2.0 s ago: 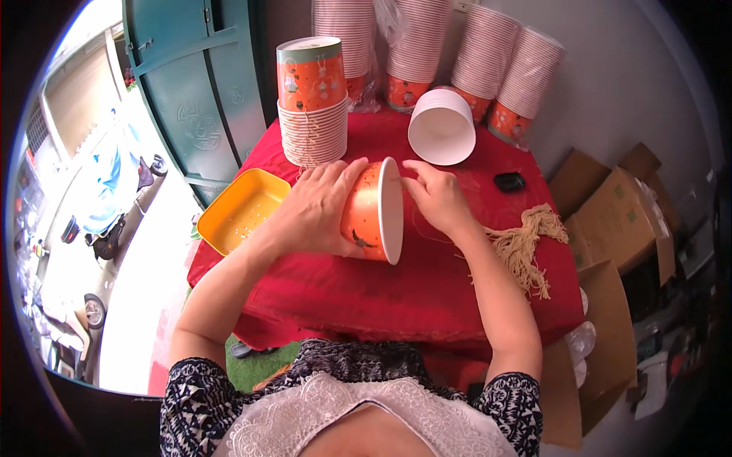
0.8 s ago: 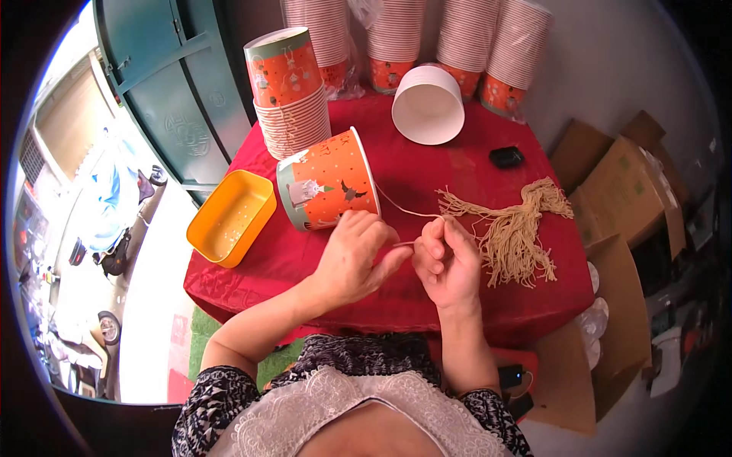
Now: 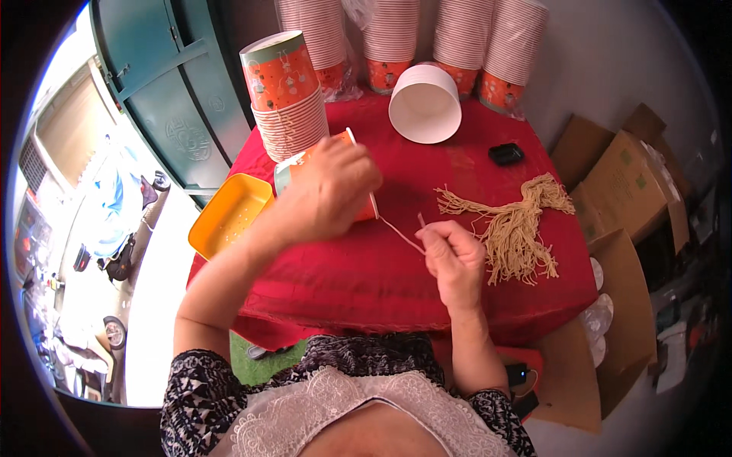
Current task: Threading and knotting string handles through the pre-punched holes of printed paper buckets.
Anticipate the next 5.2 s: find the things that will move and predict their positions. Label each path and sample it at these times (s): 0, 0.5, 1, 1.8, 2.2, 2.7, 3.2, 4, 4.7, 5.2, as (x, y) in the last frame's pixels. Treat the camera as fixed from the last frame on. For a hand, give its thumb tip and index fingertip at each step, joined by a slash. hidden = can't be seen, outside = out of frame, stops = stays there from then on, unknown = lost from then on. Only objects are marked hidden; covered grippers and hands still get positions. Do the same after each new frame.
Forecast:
orange printed paper bucket: (320, 171) (340, 167) (314, 206) (316, 205) (316, 206) (317, 205) (311, 197) (365, 150) (378, 168) (355, 175)
beige string handle: (406, 238) (437, 172) (394, 217) (373, 214) (371, 212) (367, 208) (356, 211) (396, 189) (387, 207) (385, 224)
left hand: (371, 195)/(372, 186) (335, 189)/(329, 183) (329, 246)/(316, 239) (329, 225)/(340, 225) (333, 227)/(347, 225) (342, 229)/(341, 227) (338, 226)/(332, 223) (386, 209)/(380, 202) (382, 217)/(382, 214) (379, 222)/(374, 225)
right hand: (425, 235)/(418, 238) (515, 204)/(501, 191) (393, 249)/(394, 246) (370, 246)/(373, 246) (365, 242)/(369, 243) (362, 238)/(366, 233) (384, 232)/(369, 203) (397, 193)/(403, 197) (394, 219)/(394, 218) (396, 226)/(401, 222)

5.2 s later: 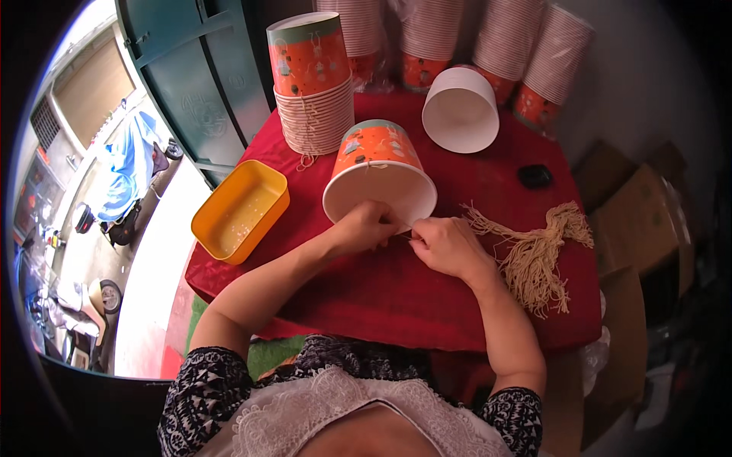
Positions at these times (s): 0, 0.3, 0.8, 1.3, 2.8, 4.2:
beige string handle: (404, 234) (388, 214) (356, 236) (355, 236) (372, 235) (359, 241)
left hand: (397, 230)/(392, 233) (398, 237)/(398, 229) (392, 229)/(390, 230) (391, 231)/(389, 232) (384, 228)/(383, 219) (395, 233)/(387, 222)
right hand: (416, 238)/(421, 235) (403, 247)/(396, 239) (409, 228)/(406, 219) (401, 227)/(405, 222) (407, 224)/(404, 209) (409, 231)/(402, 217)

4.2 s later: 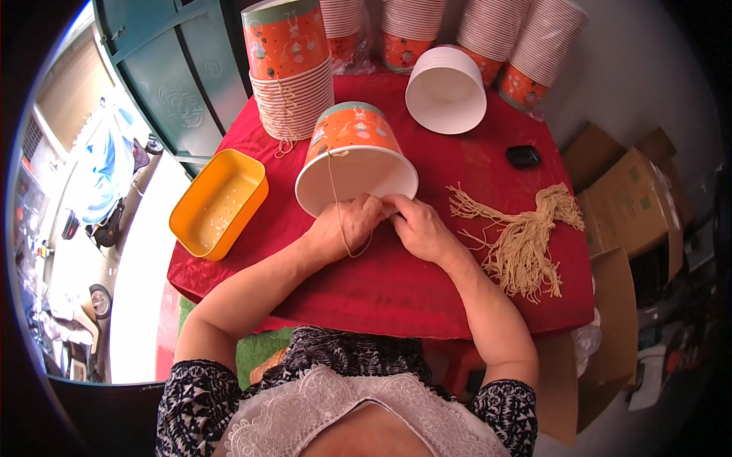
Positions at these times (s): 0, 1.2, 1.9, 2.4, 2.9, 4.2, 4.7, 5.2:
left hand: (380, 219)/(372, 208) (381, 216)/(372, 207) (377, 218)/(374, 211) (375, 216)/(374, 206) (381, 218)/(374, 208) (375, 215)/(372, 210) (374, 213)/(369, 209) (366, 213)/(364, 209)
right hand: (395, 216)/(387, 201) (397, 211)/(387, 195) (395, 216)/(392, 208) (398, 212)/(389, 195) (394, 213)/(386, 203) (392, 215)/(386, 202) (387, 218)/(389, 211) (390, 229)/(389, 223)

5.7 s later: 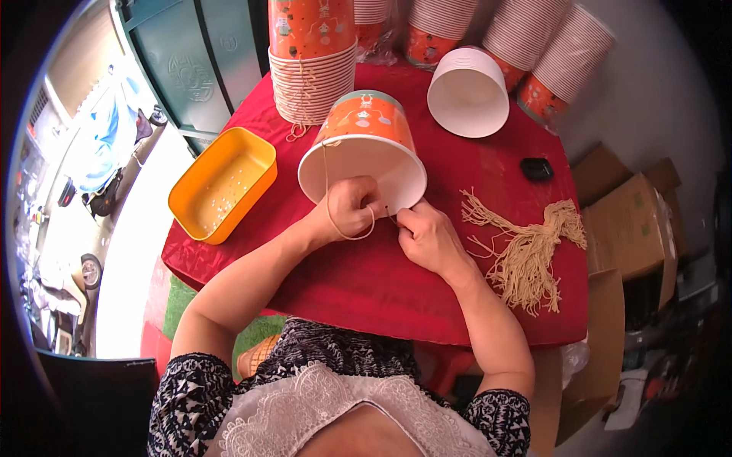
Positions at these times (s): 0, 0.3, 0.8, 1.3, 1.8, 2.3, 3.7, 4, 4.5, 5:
beige string handle: (334, 225) (332, 227) (336, 224) (358, 227) (356, 226) (361, 223) (367, 219) (369, 217) (374, 215) (374, 215)
left hand: (376, 207)/(370, 208) (388, 216)/(383, 222) (387, 212)/(387, 209) (388, 215)/(387, 210) (389, 215)/(388, 210) (388, 209)/(388, 206) (383, 202)/(385, 199) (384, 211)/(383, 207) stops
right hand: (407, 227)/(403, 222) (406, 226)/(402, 220) (404, 222)/(404, 217) (401, 218)/(401, 213) (401, 216)/(401, 203) (404, 212)/(408, 206) (399, 204)/(401, 204) (399, 205)/(403, 202) (398, 208)/(399, 205) (397, 208)/(396, 204)

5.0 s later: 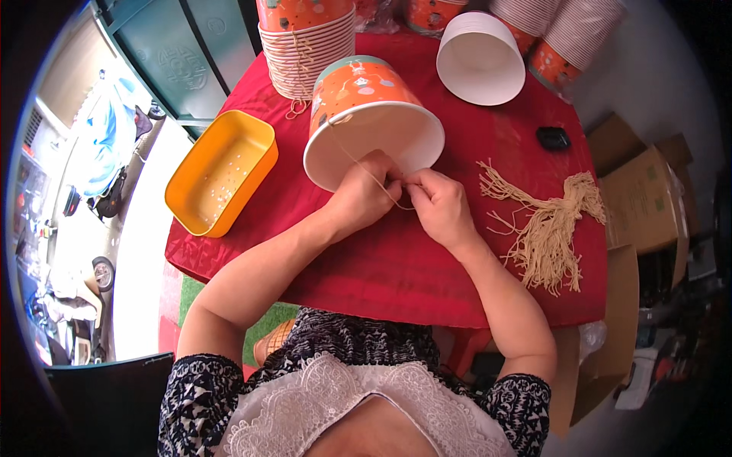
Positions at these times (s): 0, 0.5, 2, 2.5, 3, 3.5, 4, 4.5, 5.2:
orange printed paper bucket: (372, 121) (374, 119) (377, 119) (395, 119) (425, 91) (421, 75) (433, 79) (439, 89) (168, 23)
beige string handle: (387, 192) (383, 193) (411, 188) (416, 191) (438, 170) (446, 149) (453, 150) (422, 170) hidden
left hand: (396, 182)/(396, 180) (394, 188)/(393, 184) (386, 180)/(386, 178) (402, 238)/(384, 234) (337, 76)/(366, 83) (413, 69)/(398, 56) (430, 72)/(414, 61) (426, 81)/(427, 80) (171, 28)/(123, 34)
right hand: (411, 183)/(410, 178) (410, 181)/(406, 181) (425, 180)/(431, 187) (447, 150)/(443, 169) (478, 145)/(468, 152) (483, 148)/(476, 147) (462, 157)/(453, 163) (463, 139)/(473, 136) (447, 159)/(451, 145)

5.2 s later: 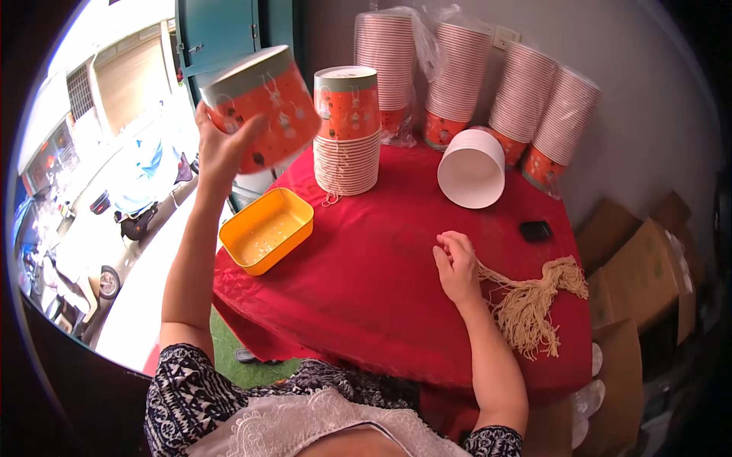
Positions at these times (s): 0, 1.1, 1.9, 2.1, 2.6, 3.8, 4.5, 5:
orange printed paper bucket: (262, 110) (329, 55) (348, 83) (347, 90) (348, 97) stops
beige string handle: hidden (317, 94) (342, 121) (341, 131) (341, 139) hidden hidden hidden
left hand: (267, 116)/(227, 99) (317, 54)/(299, 46) (346, 86)/(317, 65) (347, 96)/(319, 68) (350, 107)/(321, 75) (365, 92)/(369, 74) (451, 149)/(454, 144) (467, 148)/(472, 143)
right hand: (437, 248)/(441, 238) (439, 257)/(437, 255) (434, 261)/(434, 259) (434, 261)/(434, 259) (435, 261)/(434, 259) (421, 264)/(421, 262) (413, 267)/(416, 268) (412, 271)/(416, 271)

